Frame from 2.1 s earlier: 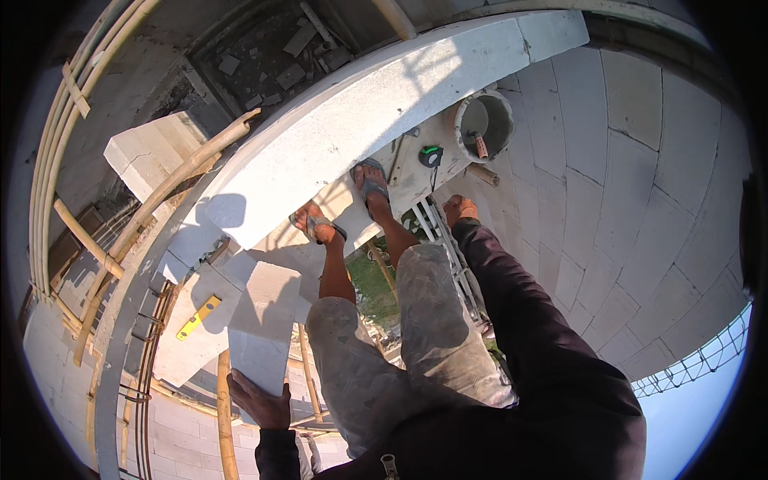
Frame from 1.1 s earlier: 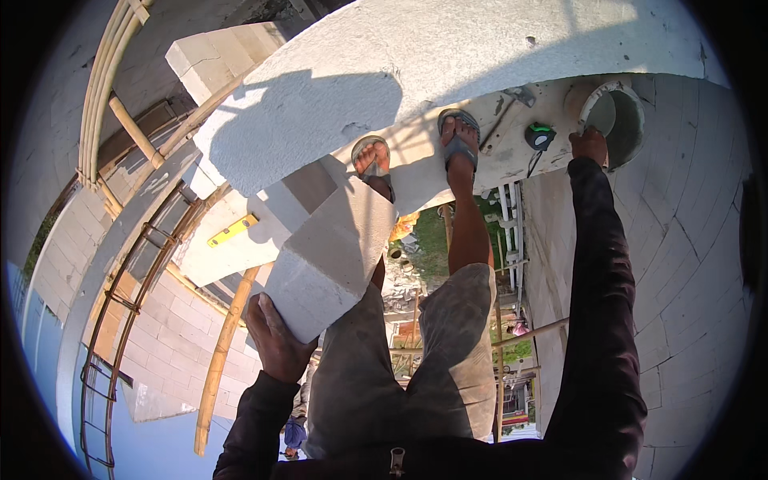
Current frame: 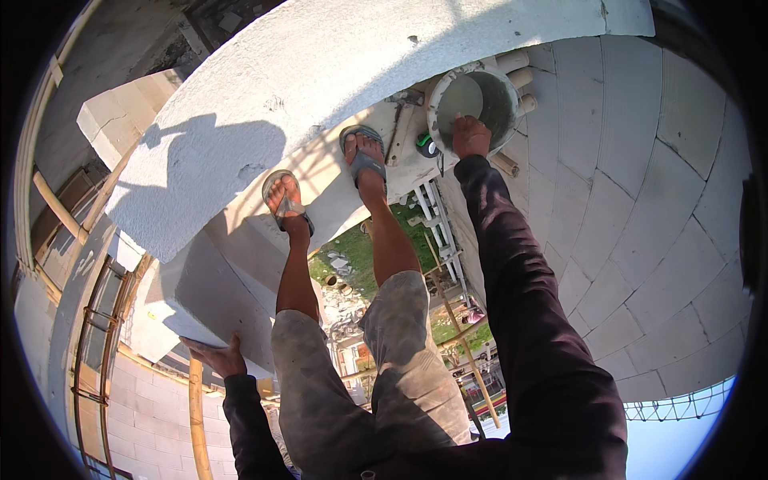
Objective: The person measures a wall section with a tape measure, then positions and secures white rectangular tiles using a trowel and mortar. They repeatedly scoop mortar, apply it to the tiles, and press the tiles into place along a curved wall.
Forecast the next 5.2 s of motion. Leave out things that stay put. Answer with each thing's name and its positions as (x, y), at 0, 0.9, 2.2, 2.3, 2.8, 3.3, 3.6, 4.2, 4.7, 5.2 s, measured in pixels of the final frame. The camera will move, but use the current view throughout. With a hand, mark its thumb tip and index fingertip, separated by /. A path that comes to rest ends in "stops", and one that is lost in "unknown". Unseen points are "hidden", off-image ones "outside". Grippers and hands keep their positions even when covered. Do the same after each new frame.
oval-bladed trowel: (463, 108) (465, 117) (174, 194) (167, 195) (127, 246) (163, 194) (188, 203) (490, 131) (483, 129) (258, 277)
left hand: (234, 336)/(180, 336) (230, 334)/(180, 337) (243, 328)/(192, 330) (243, 326)/(193, 331) (252, 323)/(200, 325) (249, 321)/(199, 326) (246, 322)/(197, 329) (239, 326)/(192, 339) (238, 332)/(189, 341) (249, 323)/(200, 333)
right hand: (447, 125)/(460, 123) (471, 138)/(479, 134) (227, 231)/(222, 213) (214, 219)/(205, 203) (149, 246)/(135, 235) (209, 207)/(199, 194) (237, 221)/(229, 209) (494, 161)/(503, 159) (484, 158)/(495, 153) (294, 301)/(313, 284)

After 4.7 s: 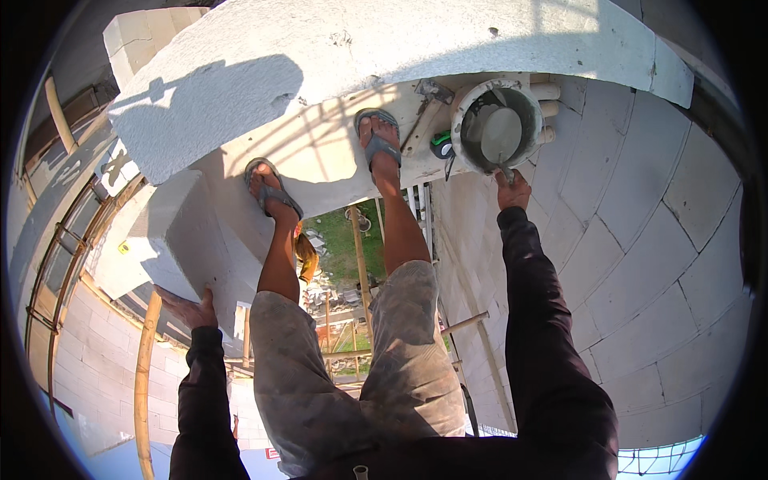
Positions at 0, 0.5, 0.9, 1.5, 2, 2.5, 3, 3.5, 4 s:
white rectangular block: (182, 240) (191, 229) (193, 233) (191, 233) (190, 228) (193, 233) (198, 234) (195, 226) (193, 228)
oval-bladed trowel: (502, 144) (264, 219) (215, 159) (217, 154) (218, 92) (224, 99) (359, 204) (531, 175) (510, 152)
left hand: (207, 285)/(155, 284) (220, 278)/(168, 277) (221, 278)/(169, 275) (219, 277)/(168, 276) (220, 277)/(168, 274) (220, 281)/(169, 278) (226, 276)/(174, 276) (224, 271)/(171, 267) (217, 282)/(165, 271)
right hand: (495, 171)/(506, 170) (283, 262)/(308, 249) (248, 218)/(267, 233) (233, 211)/(240, 199) (212, 155)/(233, 146) (214, 160)/(232, 153) (383, 235)/(378, 200) (530, 214)/(536, 211) (509, 163)/(512, 175)

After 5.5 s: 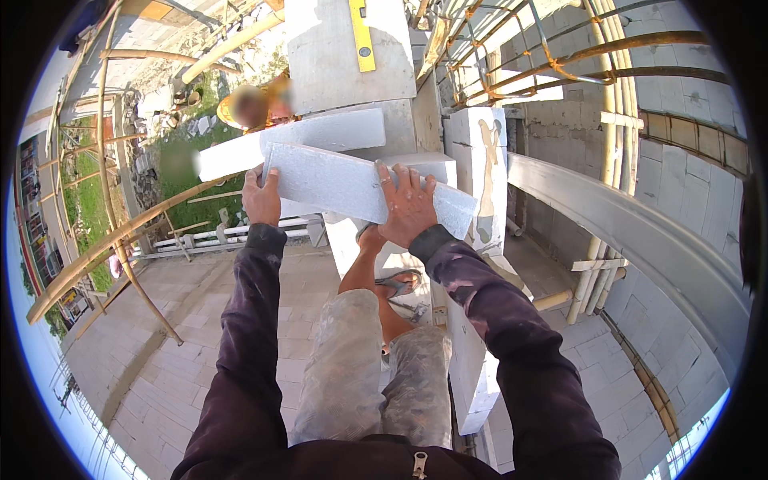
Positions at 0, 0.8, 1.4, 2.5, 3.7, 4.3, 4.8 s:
white rectangular block: (354, 188) (437, 150) (449, 154) (476, 164) (518, 213) (511, 172) (510, 177)
left hand: (271, 166)/(263, 168) (400, 138)/(424, 142) (416, 135)/(437, 141) (444, 141)/(462, 146) (476, 137)/(487, 142) (468, 132)/(481, 136) (483, 146)/(488, 151)
right hand: (383, 221)/(382, 163) (464, 256)/(508, 211) (454, 248)/(507, 213) (471, 248)/(521, 220) (493, 236)/(540, 202) stops

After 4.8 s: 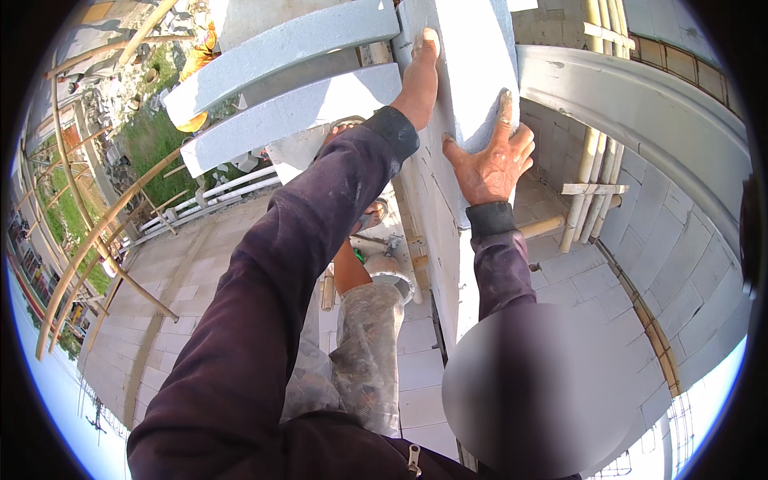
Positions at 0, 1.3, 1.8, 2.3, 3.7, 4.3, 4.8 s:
white rectangular block: (468, 72) (432, 78) (433, 97) (440, 99) (443, 96) (451, 104) (451, 80)
wooden-handled hammer: hidden hidden hidden hidden (490, 222) (513, 200) (546, 80)
left hand: (424, 36)/(440, 48) (458, 99)/(441, 82) (473, 99)/(452, 81) (472, 110)/(451, 96) (479, 115)/(435, 78) (476, 113)/(434, 80) (484, 127)/(431, 79)
right hand: (449, 143)/(507, 97) (415, 284)/(415, 279) (361, 230)/(361, 231) (351, 260)/(356, 254) (481, 265)/(501, 246) (491, 246)/(506, 234) (520, 132)/(534, 139)

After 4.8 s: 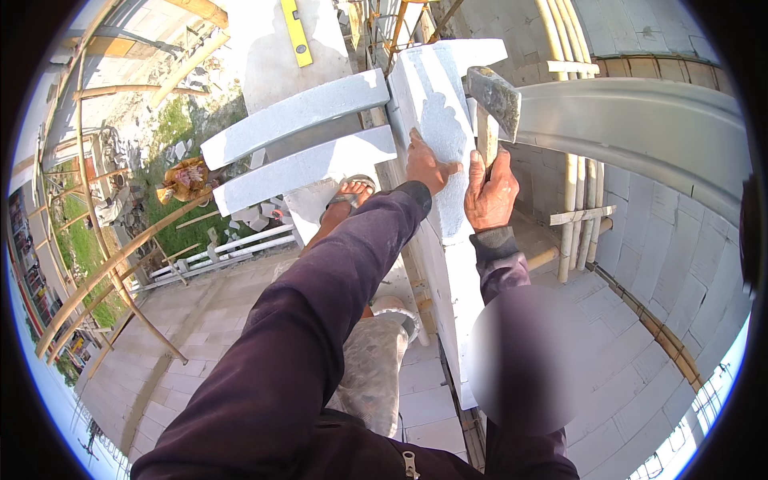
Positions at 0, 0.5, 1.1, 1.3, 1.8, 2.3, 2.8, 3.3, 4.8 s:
white rectangular block: (432, 132) (435, 133) (429, 137) (446, 170) stops
oval-bladed trowel: (381, 318) (381, 318) (381, 318) (381, 318) (381, 318) (381, 318) (384, 314) (379, 311) (457, 376)
wooden-handled hammer: (491, 118) (478, 133) (415, 279) (403, 343) (361, 366) (366, 337) (381, 342) stops
left hand: (457, 165)/(415, 132) (462, 172)/(411, 132) (442, 162)/(407, 120) (443, 241)/(469, 210) (405, 227)/(450, 227) (402, 169)/(445, 153) (390, 302)/(410, 286) (360, 285)/(373, 281) (343, 274)/(353, 270)
right hand: (472, 158)/(485, 162) (467, 170)/(481, 170) (403, 319)/(416, 314) (377, 366)/(386, 364) (352, 356)/(344, 356) (362, 328)/(356, 328) (374, 314)/(369, 317) (371, 308)/(367, 309) (463, 387)/(462, 381)

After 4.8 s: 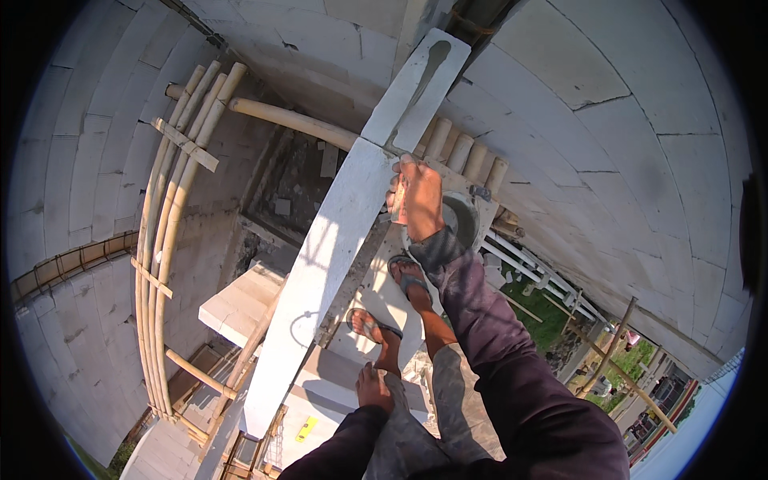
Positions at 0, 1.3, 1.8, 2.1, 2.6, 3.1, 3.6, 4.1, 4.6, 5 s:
oval-bladed trowel: (400, 180) (441, 239) (417, 112) (372, 181) (347, 238) (420, 98) (452, 226) (445, 231) hidden hidden
left hand: (385, 384)/(382, 371) (383, 388)/(377, 381) (389, 387)/(387, 379) (394, 393)/(387, 381) (396, 391)/(386, 379) (393, 387)/(387, 379) (399, 387)/(391, 379) (384, 392)/(376, 390) (393, 398)/(372, 409) (394, 392)/(374, 399)
right hand: (407, 156)/(398, 169) (447, 265)/(454, 259) (464, 149)/(468, 130) (428, 190)/(418, 169) (404, 220)/(389, 210) (457, 113)/(453, 97) (475, 252)/(482, 240) (457, 253)/(464, 250) (380, 336)/(361, 327) (337, 367)/(326, 388)

